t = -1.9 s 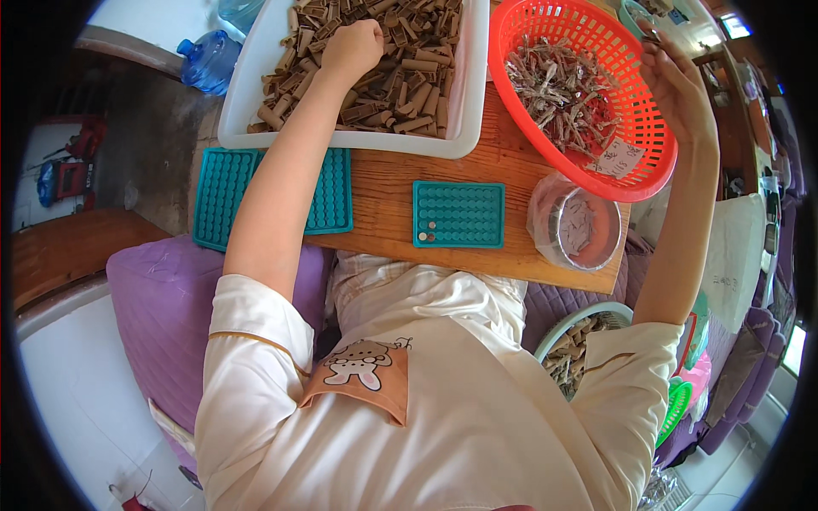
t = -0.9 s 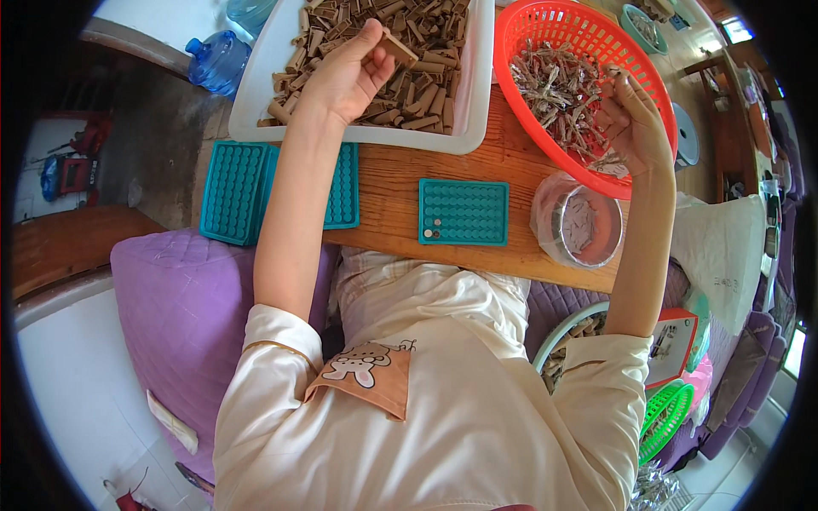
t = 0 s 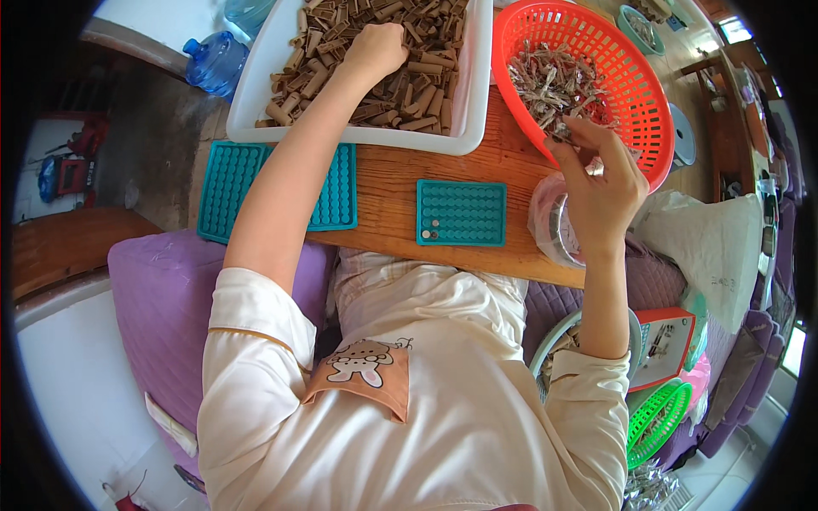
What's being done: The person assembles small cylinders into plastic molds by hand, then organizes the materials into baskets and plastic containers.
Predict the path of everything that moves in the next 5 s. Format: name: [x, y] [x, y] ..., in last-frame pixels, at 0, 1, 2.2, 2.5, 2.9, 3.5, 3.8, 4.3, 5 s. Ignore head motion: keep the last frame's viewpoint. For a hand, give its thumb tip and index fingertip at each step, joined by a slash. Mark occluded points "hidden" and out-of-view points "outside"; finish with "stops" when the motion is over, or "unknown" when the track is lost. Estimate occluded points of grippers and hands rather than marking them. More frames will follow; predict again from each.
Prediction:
brown plastic half-cylinder shell: hidden [453, 130] [448, 228] [451, 217] [451, 214] [432, 206] [434, 207] [440, 202] [440, 202]
LED wire bundle with small circuit board: [562, 130] [529, 173] [459, 225] [462, 214] [453, 220] [436, 218] [439, 222] [439, 197] [438, 198]
left hand: [400, 54]/[394, 45] [473, 146]/[476, 120] [444, 222]/[455, 193] [446, 224]/[452, 193] [451, 231]/[452, 189] [428, 212]/[441, 182] [430, 209]/[443, 185] [438, 203]/[444, 175] [419, 198]/[433, 168]
right hand: [558, 140]/[574, 123] [523, 186]/[535, 164] [469, 235]/[475, 229] [468, 227]/[474, 224] [463, 231]/[471, 225] [449, 240]/[442, 219] [451, 232]/[450, 212] [464, 233]/[471, 217] [462, 232]/[470, 199]

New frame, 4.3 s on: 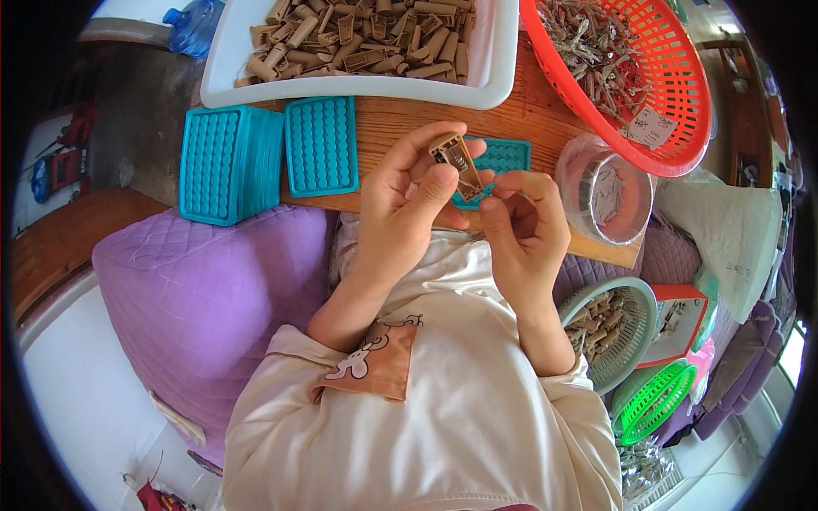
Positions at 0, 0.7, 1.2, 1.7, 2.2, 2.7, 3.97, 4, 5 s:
brown plastic half-cylinder shell: [458, 166] [458, 167] [458, 181] [395, 181] [401, 190] [410, 197] [424, 207] [424, 207] [427, 197]
LED wire bundle with small circuit board: [456, 160] [455, 161] [460, 187] hidden hidden hidden hidden hidden hidden
small silver button batteries: [443, 195] [443, 195] [443, 195] [443, 195] [440, 196] [432, 179] [418, 196] stops
left hand: [456, 168]/[462, 132] [433, 163]/[448, 123] [464, 196]/[466, 159] [388, 170]/[395, 146] [397, 181]/[405, 161] [408, 192]/[414, 169] [421, 204]/[429, 179] stops
right hand: [485, 202]/[495, 184] [483, 201]/[493, 161] [462, 188]/[467, 145] [458, 188]/[453, 169] [454, 185]/[463, 171] [449, 183]/[450, 172] [443, 198]/[443, 190] [441, 199]/[440, 192] [446, 195]/[450, 184]

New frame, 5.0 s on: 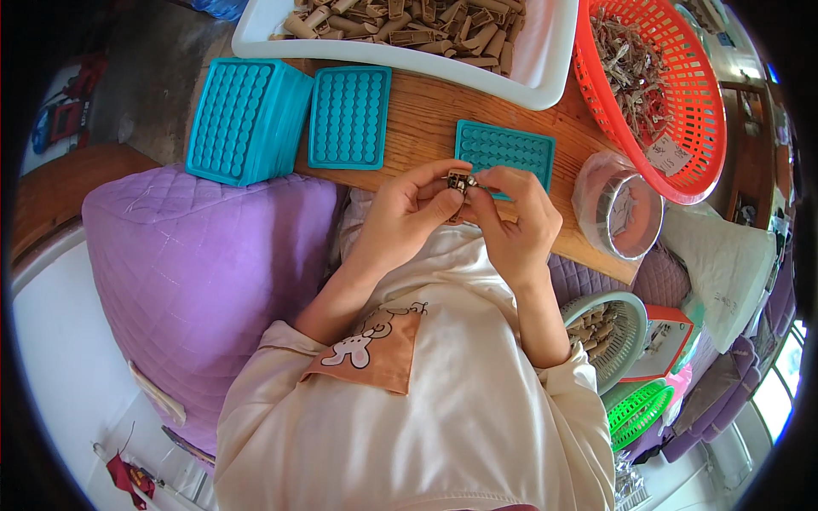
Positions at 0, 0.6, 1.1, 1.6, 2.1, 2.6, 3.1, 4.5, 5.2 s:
brown plastic half-cylinder shell: [459, 187] [468, 186] [484, 238] [457, 211] [426, 163] [459, 155] [493, 174] [456, 171] [495, 197]
brown plastic half-cylinder cover: hidden hidden hidden hidden hidden [517, 160] [509, 175] hidden hidden
LED wire bundle with small circuit board: hidden hidden hidden hidden hidden [421, 112] [455, 127] hidden hidden
small silver button batteries: [469, 183] hidden hidden hidden [422, 152] [459, 148] hidden hidden hidden
left hand: [458, 192]/[467, 169] [470, 196]/[477, 174] [480, 247]/[496, 234] [452, 220]/[471, 204] [408, 155]/[426, 134] [448, 158]/[453, 122] [501, 191]/[501, 150] [437, 151]/[476, 148] [482, 174]/[508, 169]
right hand: [480, 187]/[488, 177] [489, 195]/[494, 186] [495, 239]/[493, 195] outside outside [515, 182]/[510, 149] [503, 198]/[514, 173] [622, 204]/[627, 194] [643, 210]/[642, 202]

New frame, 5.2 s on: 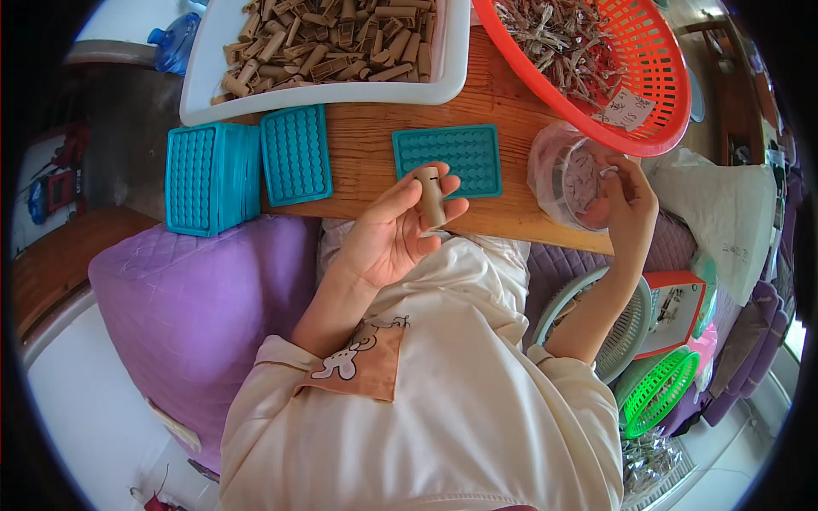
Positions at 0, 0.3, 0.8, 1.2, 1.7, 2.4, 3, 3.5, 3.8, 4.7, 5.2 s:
brown plastic half-cylinder shell: [431, 198] [441, 200] [457, 205] [467, 214] [474, 223] [480, 229] [475, 223] [500, 256] [573, 290] hidden hidden
LED wire bundle with small circuit board: hidden hidden hidden hidden hidden hidden hidden [445, 195] [525, 280] hidden hidden
small white plastic tab: [608, 170] [561, 175] [475, 186] [486, 198] [493, 209] [503, 225] hidden hidden hidden hidden hidden
gray-green basket of brown cylinders: [598, 323] [598, 323] [598, 323] [598, 323] [598, 323] [598, 323] [598, 323] [598, 323] [598, 323] [582, 322] [619, 375]
left hand: [410, 179]/[441, 167] [418, 179]/[454, 179] [440, 185]/[472, 174] [455, 197]/[484, 182] [475, 216]/[488, 193] [482, 229]/[493, 197] [480, 239]/[483, 201] [507, 277]/[502, 239] [497, 300]/[507, 249] [491, 262]/[494, 251] [480, 251]/[486, 244]
right hand: [609, 174]/[607, 166] [569, 174]/[566, 161] [490, 187]/[484, 181] [499, 198]/[501, 194] [496, 201]/[498, 200] [502, 217]/[509, 217] [489, 216]/[497, 222] [483, 263]/[508, 233] [561, 299]/[587, 286] [542, 368]/[540, 361] [558, 411]/[561, 402]

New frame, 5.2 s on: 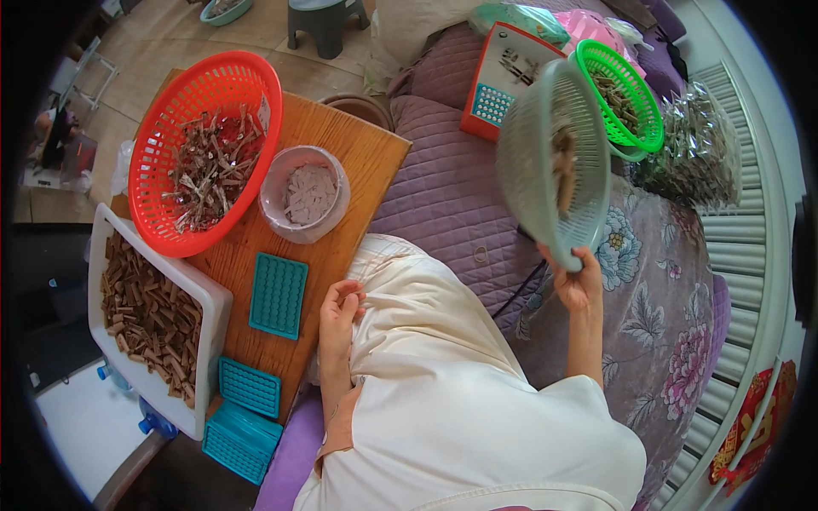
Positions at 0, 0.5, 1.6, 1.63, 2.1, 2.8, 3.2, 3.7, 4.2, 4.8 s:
gray-green basket of brown cylinders: [556, 164] [628, 77] [633, 91] stops
pink round plastic basket: [355, 111] [355, 111] [355, 111] [355, 111] [355, 111] [355, 111] [331, 119] [342, 33] [498, 120] [486, 192]
left hand: [356, 293]/[356, 284] [355, 293]/[356, 285] [345, 298]/[349, 291] [346, 298]/[348, 290] [335, 305]/[340, 297] unknown
right hand: [570, 248]/[564, 240] [644, 140]/[628, 128] [629, 115]/[627, 112] [625, 113]/[624, 110] [378, 118]/[374, 116] [381, 185]/[379, 166] [363, 159]/[370, 156] [407, 62]/[409, 60] [568, 143]/[567, 135] [523, 111]/[520, 96]

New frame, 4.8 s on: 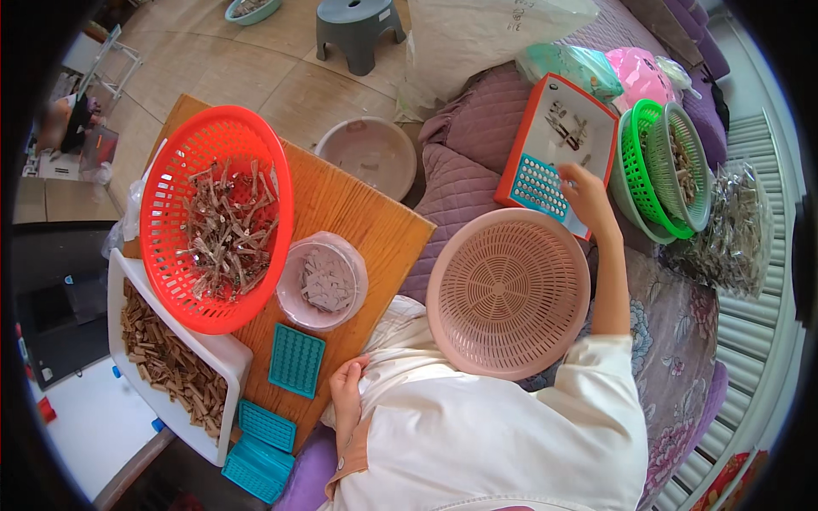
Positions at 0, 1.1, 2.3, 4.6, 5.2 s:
clear plastic strip: hidden hidden [531, 111] [483, 296] [450, 281]
left hand: [356, 363]/[365, 359] [353, 362]/[362, 358] [385, 359]/[391, 352] [490, 275]/[484, 232] [439, 277]/[450, 276]
right hand: [562, 191]/[561, 172] [530, 208]/[527, 160] [544, 77]/[532, 79] [615, 213]/[600, 215] [446, 272]/[449, 271]

